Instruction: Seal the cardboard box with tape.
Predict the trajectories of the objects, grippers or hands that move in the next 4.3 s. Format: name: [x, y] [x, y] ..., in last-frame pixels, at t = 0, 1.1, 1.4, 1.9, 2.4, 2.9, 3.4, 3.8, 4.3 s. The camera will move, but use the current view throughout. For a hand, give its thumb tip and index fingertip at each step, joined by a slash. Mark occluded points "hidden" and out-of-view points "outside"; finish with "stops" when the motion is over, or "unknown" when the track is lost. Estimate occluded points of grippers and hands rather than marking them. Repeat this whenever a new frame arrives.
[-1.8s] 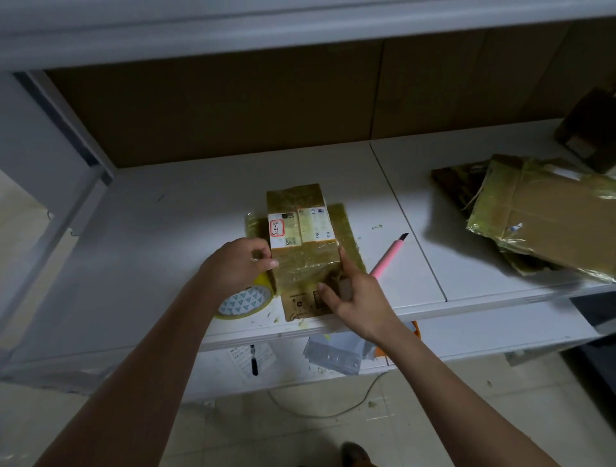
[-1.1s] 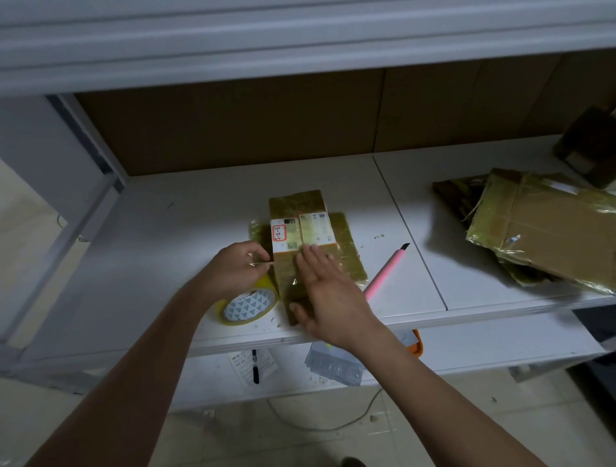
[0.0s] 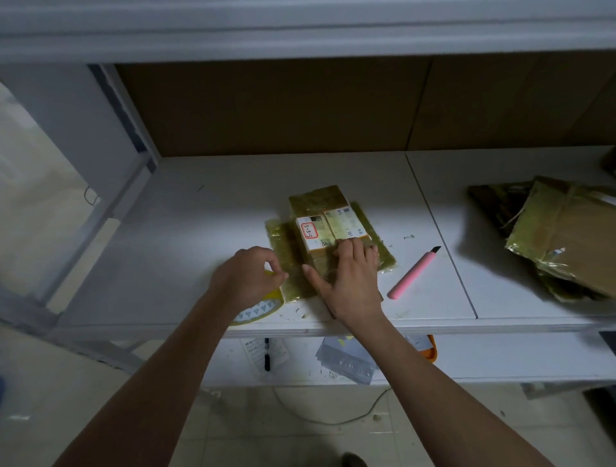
small cardboard box with white label: [328, 241] [325, 240] [325, 240] [325, 240] [325, 240] [325, 240] [309, 235] [312, 241] [312, 241]
pink utility knife: [414, 273] [419, 270] [334, 272] [335, 287] [349, 266] [336, 271] [347, 255] [369, 250] [410, 275]
left hand: [287, 270]/[280, 274] [289, 266]/[275, 275] [286, 267]/[279, 275] [277, 266]/[273, 273] [277, 266]/[274, 273] [277, 269]/[275, 276] [262, 263]/[260, 273] stops
right hand: [307, 263]/[336, 255] [418, 265]/[415, 251] [311, 253]/[313, 251] [306, 278]/[309, 284] [321, 260]/[322, 274] [315, 268]/[318, 278] [319, 250]/[318, 262] [363, 238]/[358, 220] [406, 272]/[403, 247]

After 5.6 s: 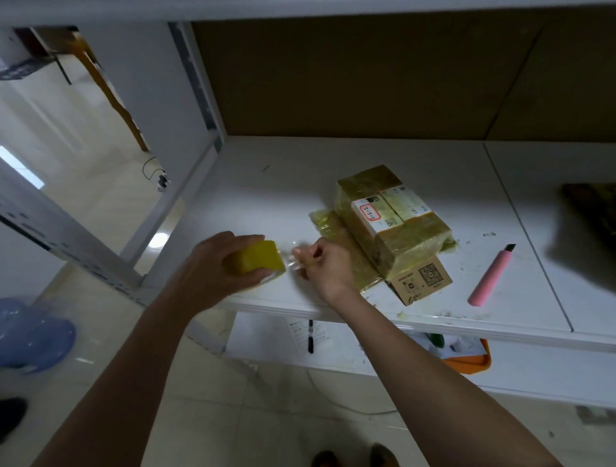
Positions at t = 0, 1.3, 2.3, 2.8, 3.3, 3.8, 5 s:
small cardboard box with white label: [390, 227] [413, 230] [416, 234] stops
yellow tape roll: [258, 262] [245, 255] stops
left hand: [268, 272]/[263, 238] [377, 240]/[384, 235] [388, 253]/[390, 222] [409, 260]/[408, 232] [382, 257]/[409, 239] [399, 270]/[409, 239] [407, 263]/[410, 239]
right hand: [296, 245]/[307, 260] [461, 236]/[452, 230] [454, 240]/[441, 226] [425, 255]/[437, 229] [472, 283]/[438, 235] [454, 262]/[439, 233] [452, 264]/[441, 231]

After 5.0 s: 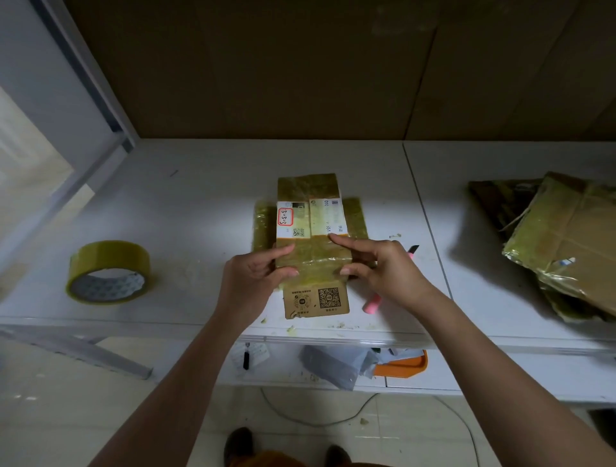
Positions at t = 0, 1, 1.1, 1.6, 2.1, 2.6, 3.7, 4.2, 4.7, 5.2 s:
small cardboard box with white label: [311, 241] [311, 239] [311, 239] [316, 240] [313, 231] [312, 231] [312, 231] [312, 231] [313, 231] [317, 225]
pink utility knife: [377, 299] [377, 299] [377, 299] [391, 284] [388, 292] stops
left hand: [296, 272]/[295, 246] [293, 274]/[291, 246] [295, 273]/[293, 247] [300, 270]/[297, 245] [308, 261]/[299, 235] [304, 263]/[296, 236] [304, 262]/[296, 236] [305, 264]/[296, 235] [293, 243]/[294, 239] [292, 213]/[292, 198]
right hand: [343, 270]/[331, 236] [355, 259]/[336, 240] [355, 260]/[335, 239] [392, 261]/[395, 240] [350, 275]/[359, 244] [366, 257]/[354, 245] [342, 257]/[360, 252] [334, 254]/[342, 220] [343, 233]/[342, 215] [330, 206]/[352, 160]

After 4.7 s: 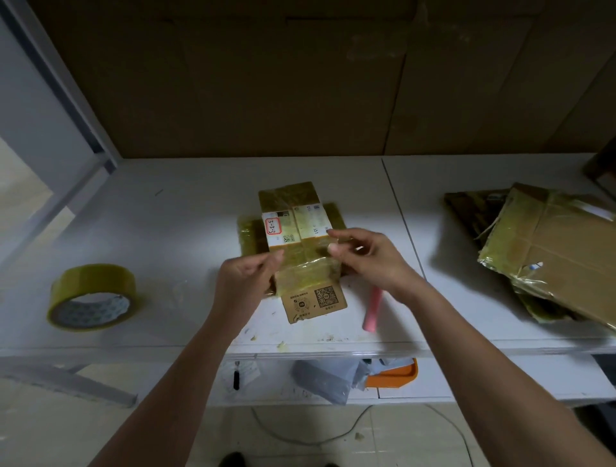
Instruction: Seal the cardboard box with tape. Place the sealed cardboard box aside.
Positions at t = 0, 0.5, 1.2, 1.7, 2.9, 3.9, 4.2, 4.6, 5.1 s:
small cardboard box with white label: [299, 246] [300, 235] [290, 174] [303, 224] [409, 286] hidden outside outside outside
larger brown cardboard box with yellow tape: [552, 250] [552, 250] [552, 250] [552, 250] [552, 250] [552, 250] [534, 250] [469, 250] [450, 242]
left hand: [280, 259]/[282, 254] [279, 229]/[278, 214] [266, 219]/[259, 195] [283, 248]/[265, 214] [306, 317]/[269, 264] outside outside outside outside
right hand: [328, 247]/[327, 230] [315, 221]/[335, 177] [322, 219]/[345, 167] [320, 250]/[341, 211] [409, 271]/[396, 264] outside outside outside outside

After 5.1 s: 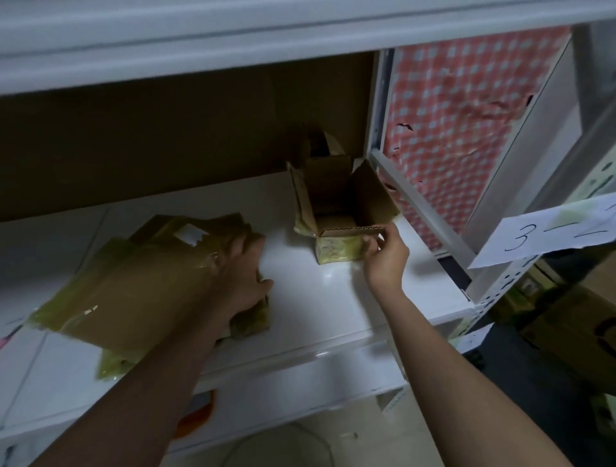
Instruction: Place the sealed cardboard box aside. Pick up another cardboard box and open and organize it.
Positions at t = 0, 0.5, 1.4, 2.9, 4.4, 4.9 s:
small cardboard box with white label: [341, 212] [343, 209] [339, 192] stops
larger brown cardboard box with yellow tape: [140, 289] [143, 277] [47, 278] outside outside outside
left hand: [273, 276]/[262, 231] [235, 253]/[229, 229] outside outside outside outside
right hand: [375, 238]/[369, 231] [362, 246]/[375, 200] outside/[23, 266] outside outside outside

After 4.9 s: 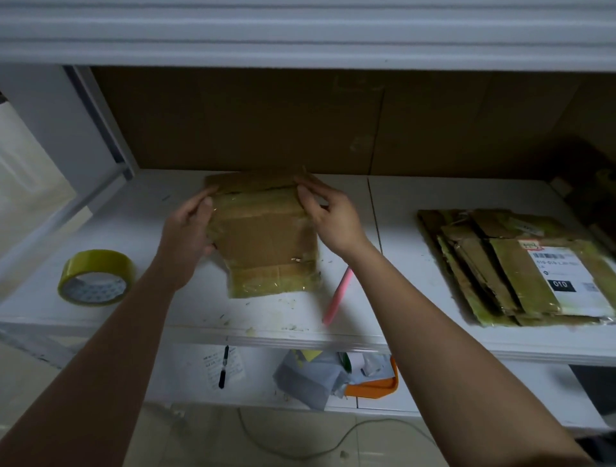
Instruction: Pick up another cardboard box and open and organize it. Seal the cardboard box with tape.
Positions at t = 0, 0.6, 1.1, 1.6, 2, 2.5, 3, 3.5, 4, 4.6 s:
larger brown cardboard box with yellow tape: [266, 234] [276, 264] [326, 258] [322, 258] stops
left hand: [209, 199]/[219, 185] [239, 243]/[238, 212] [297, 229]/[297, 215] [284, 228]/[296, 217] [284, 225]/[292, 211] [286, 238]/[283, 216] [289, 236]/[291, 215] [189, 228]/[185, 212] [107, 270]/[105, 246] [99, 277]/[89, 264]
right hand: [300, 192]/[293, 180] [317, 225]/[310, 215] [367, 226]/[364, 215] [365, 217]/[362, 220] [367, 214]/[363, 219] [367, 234]/[369, 209] [358, 229]/[364, 210] [321, 220]/[305, 197] [178, 281]/[173, 270] [158, 275]/[162, 273]

